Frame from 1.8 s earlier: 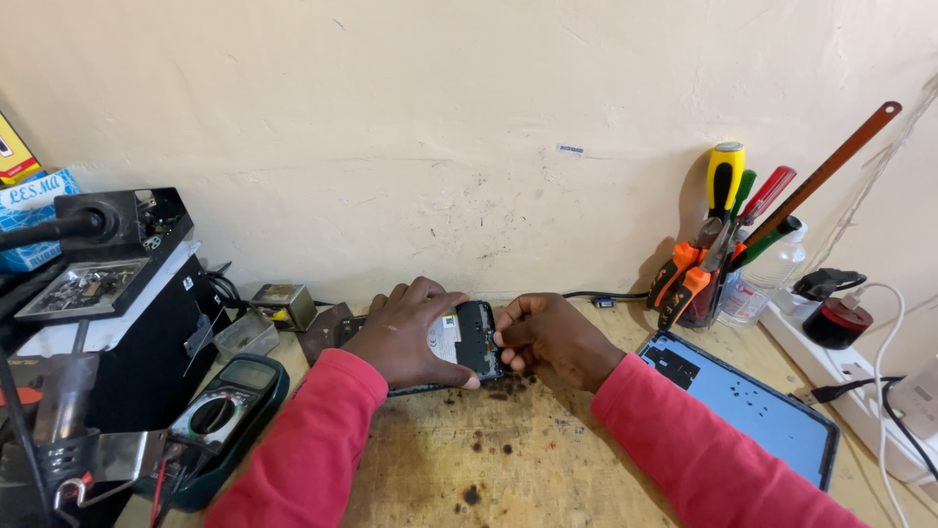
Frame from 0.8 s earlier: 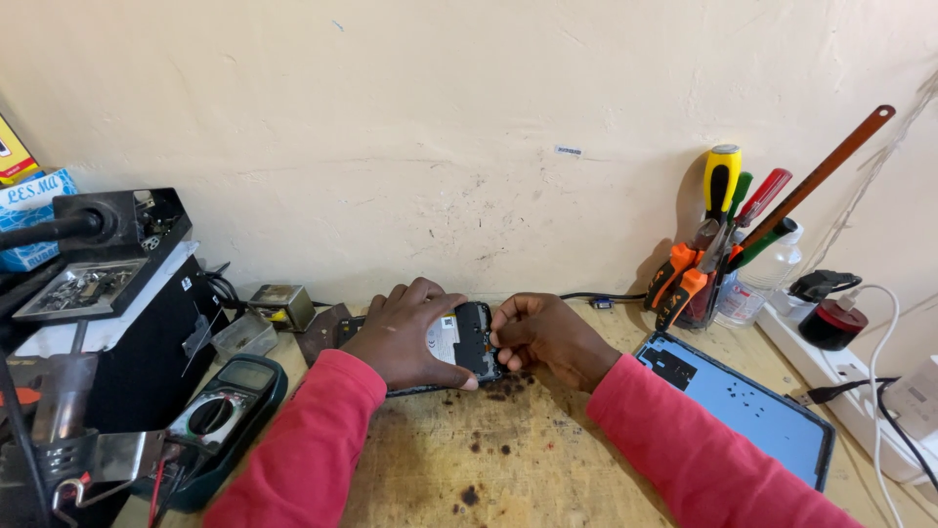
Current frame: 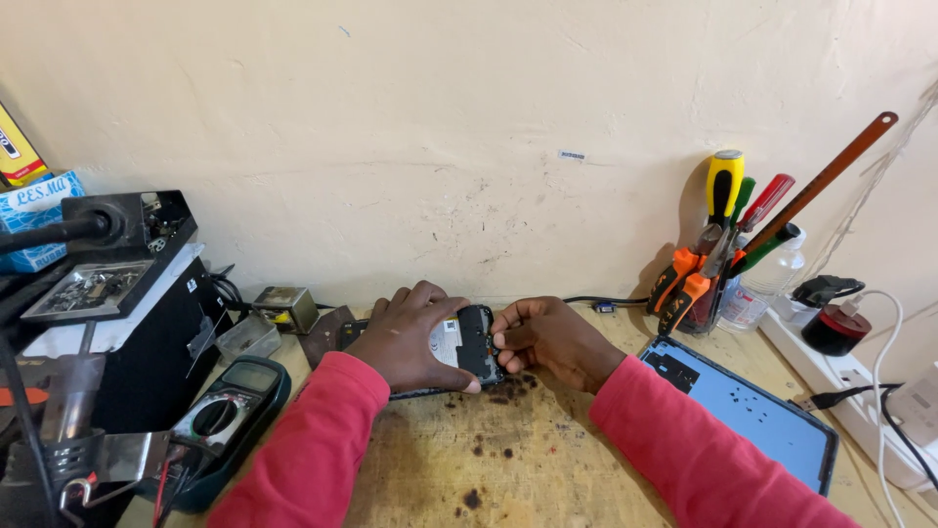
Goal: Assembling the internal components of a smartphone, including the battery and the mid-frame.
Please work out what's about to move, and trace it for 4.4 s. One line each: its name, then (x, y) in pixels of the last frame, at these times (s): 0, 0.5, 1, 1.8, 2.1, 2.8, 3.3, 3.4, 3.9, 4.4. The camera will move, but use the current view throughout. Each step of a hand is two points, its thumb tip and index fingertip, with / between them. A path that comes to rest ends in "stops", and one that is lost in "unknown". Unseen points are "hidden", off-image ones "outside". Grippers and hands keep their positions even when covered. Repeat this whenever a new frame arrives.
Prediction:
opened smartphone with exposed battery: (438, 349) (437, 350) (438, 350) (438, 350) (438, 350) (437, 341) (434, 331) (434, 325) (433, 315) (426, 275)
left hand: (477, 386)/(463, 305) (478, 387)/(463, 306) (476, 388)/(463, 306) (476, 387)/(464, 305) (475, 388)/(463, 305) (477, 384)/(471, 291) (481, 373)/(461, 283) (483, 341)/(455, 274) (489, 314)/(474, 291) (299, 227)/(305, 244)
right hand: (494, 339)/(493, 336) (491, 341)/(492, 335) (500, 340)/(495, 336) (499, 347)/(493, 340) (495, 347)/(490, 343) (489, 334)/(490, 331) (499, 330)/(484, 312) (500, 326)/(486, 307) (504, 320)/(492, 304) (505, 298)/(493, 282)

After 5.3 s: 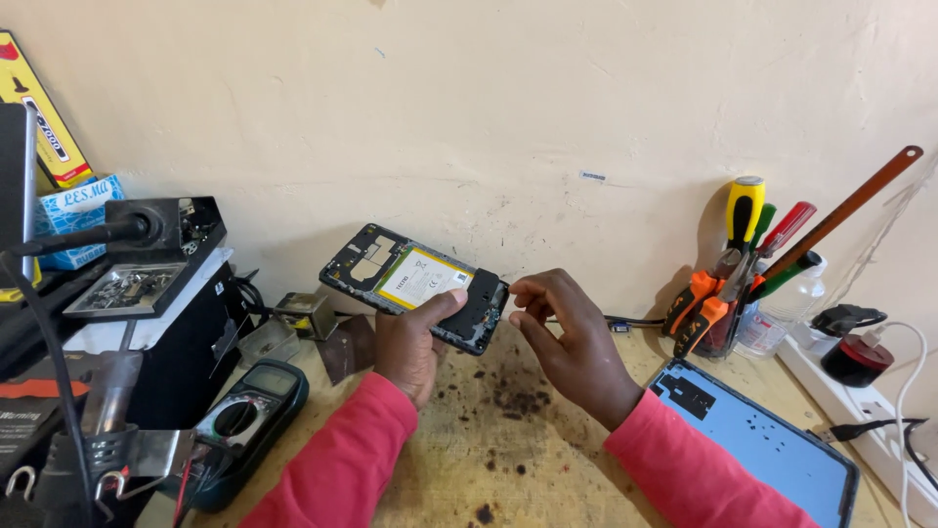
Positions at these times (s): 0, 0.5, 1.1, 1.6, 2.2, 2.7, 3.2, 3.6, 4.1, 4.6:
left hand: (475, 287)/(437, 260) (477, 292)/(442, 265) (474, 292)/(439, 267) (461, 294)/(437, 287) (456, 296)/(438, 298) (455, 294)/(435, 298) (454, 296)/(435, 296) (455, 300)/(445, 306) (454, 305)/(450, 317) (451, 303)/(448, 315)
right hand: (514, 309)/(510, 281) (503, 322)/(486, 313) (500, 325)/(485, 325) (490, 331)/(481, 321) stops

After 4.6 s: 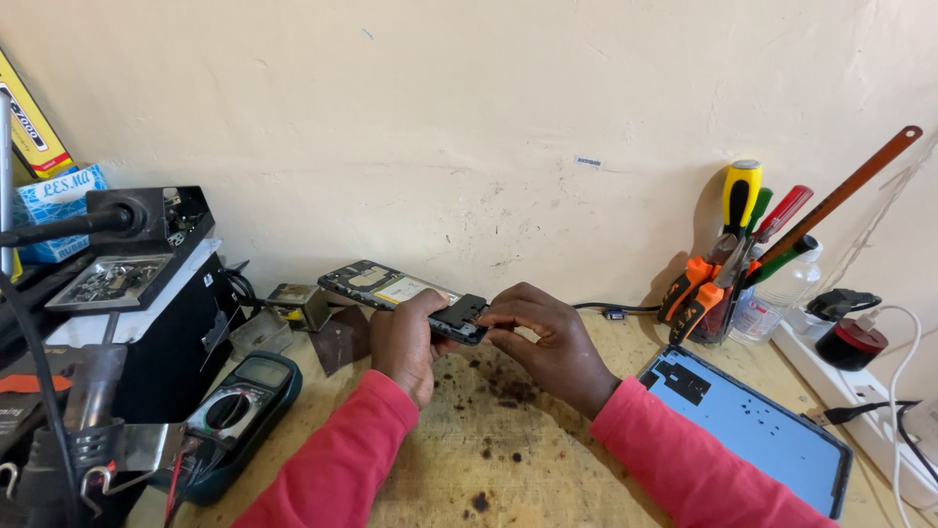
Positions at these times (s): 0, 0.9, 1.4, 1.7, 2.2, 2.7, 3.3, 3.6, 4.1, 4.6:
opened smartphone with exposed battery: (405, 295) (404, 295) (403, 294) (402, 294) (400, 292) (405, 278) (404, 272) (407, 271) (412, 273) (419, 273)
left hand: (446, 295)/(443, 307) (446, 292)/(443, 305) (447, 295)/(440, 306) (448, 290)/(439, 303) (448, 290)/(435, 301) (456, 285)/(423, 281) (461, 281)/(416, 250) (465, 284)/(418, 249) (473, 288)/(424, 247) (485, 296)/(437, 243)
right hand: (485, 324)/(477, 316) (485, 322)/(477, 315) (485, 322)/(475, 315) (485, 324)/(474, 313) (483, 326)/(473, 320) (483, 334)/(472, 336) (513, 299)/(506, 277) (523, 293)/(505, 268) (523, 294)/(506, 262) (512, 296)/(506, 261)

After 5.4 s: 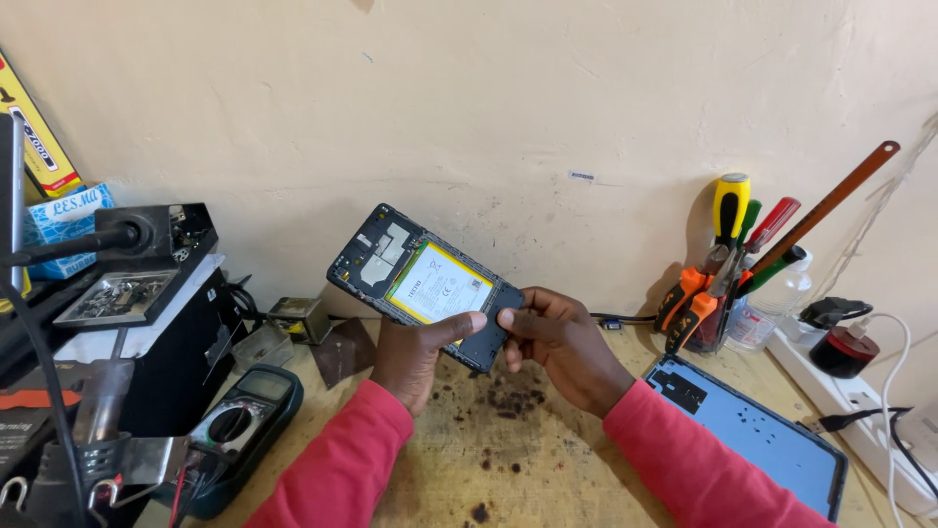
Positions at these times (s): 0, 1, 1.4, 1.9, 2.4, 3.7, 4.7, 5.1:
opened smartphone with exposed battery: (427, 285) (426, 284) (426, 283) (433, 290) (447, 277) (456, 269) (445, 273) (439, 267)
left hand: (489, 321)/(444, 258) (482, 324)/(443, 259) (482, 328)/(444, 263) (495, 328)/(461, 277) (501, 343)/(496, 300) (493, 334)/(482, 282) (479, 330)/(459, 272) (471, 333)/(446, 273)
right hand: (505, 315)/(495, 310) (513, 316)/(491, 311) (507, 322)/(487, 314) (504, 322)/(492, 314) (512, 319)/(501, 307) (500, 320)/(478, 301) (519, 324)/(485, 294) (518, 329)/(479, 299)

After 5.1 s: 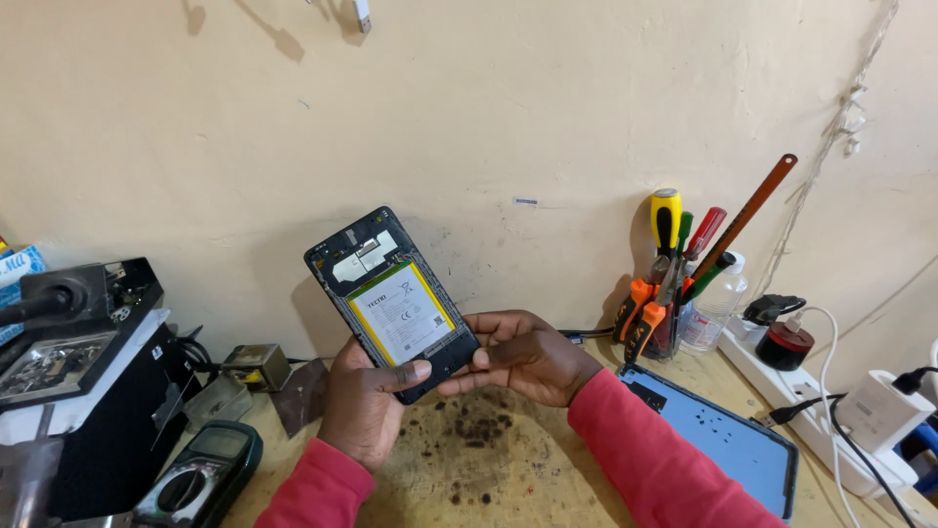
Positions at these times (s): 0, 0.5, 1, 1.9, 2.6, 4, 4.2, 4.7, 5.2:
opened smartphone with exposed battery: (391, 304) (386, 304) (389, 306) (400, 308) (404, 307) (515, 299) (515, 295) stops
left hand: (427, 368)/(401, 308) (424, 369)/(397, 311) (424, 369)/(400, 307) (412, 398)/(421, 307) (416, 399)/(424, 306) (422, 328)/(431, 312) (421, 318)/(432, 301) (423, 321)/(432, 302) (413, 315)/(428, 309)
right hand: (474, 359)/(434, 332) (462, 349)/(429, 327) (461, 342)/(430, 333) (463, 357)/(437, 329) (458, 363)/(438, 328) (462, 355)/(455, 303) (463, 351)/(459, 300) (464, 356)/(459, 305) (460, 355)/(452, 301)

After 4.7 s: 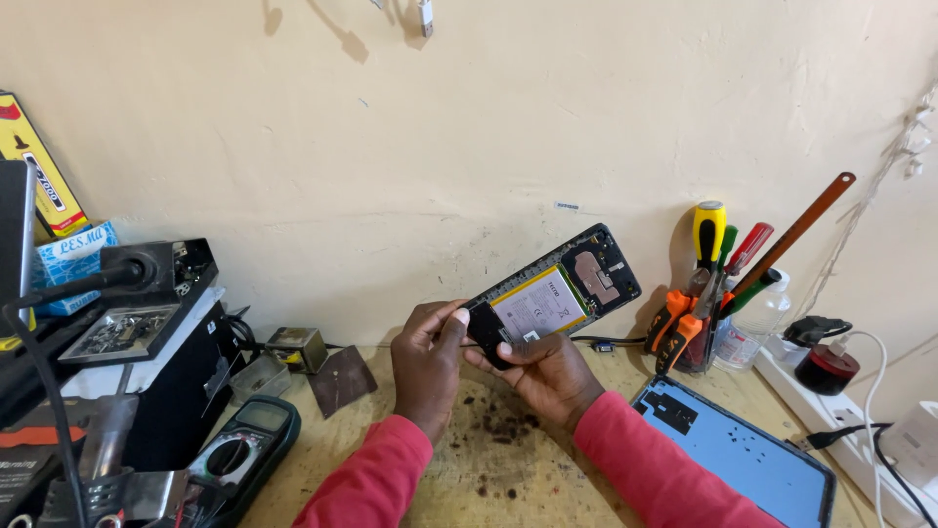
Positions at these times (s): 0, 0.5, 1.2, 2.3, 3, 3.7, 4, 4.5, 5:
opened smartphone with exposed battery: (550, 296) (547, 292) (483, 327) (499, 313) (468, 312) (450, 306) (426, 297) (420, 298) (387, 278)
blue phone back cover holding screws: (733, 449) (733, 449) (733, 449) (733, 449) (733, 449) (733, 449) (733, 449) (710, 427) (538, 388)
small green precision screwdriver: hidden hidden hidden (524, 189) hidden hidden (564, 321) (567, 340) hidden
left hand: (461, 314)/(470, 296) (452, 307)/(466, 303) (424, 286)/(447, 300) (504, 147)/(507, 143) (480, 315)/(487, 306) (462, 300)/(462, 292) (435, 291)/(437, 285) (430, 293)/(425, 285) (401, 278)/(397, 267)
right hand: (498, 351)/(495, 302) (495, 349)/(489, 297) (470, 393)/(451, 349) (473, 378)/(459, 356) (484, 348)/(462, 335) (473, 364)/(459, 358) (571, 335)/(581, 344) (583, 364)/(593, 378) (451, 363)/(456, 365)

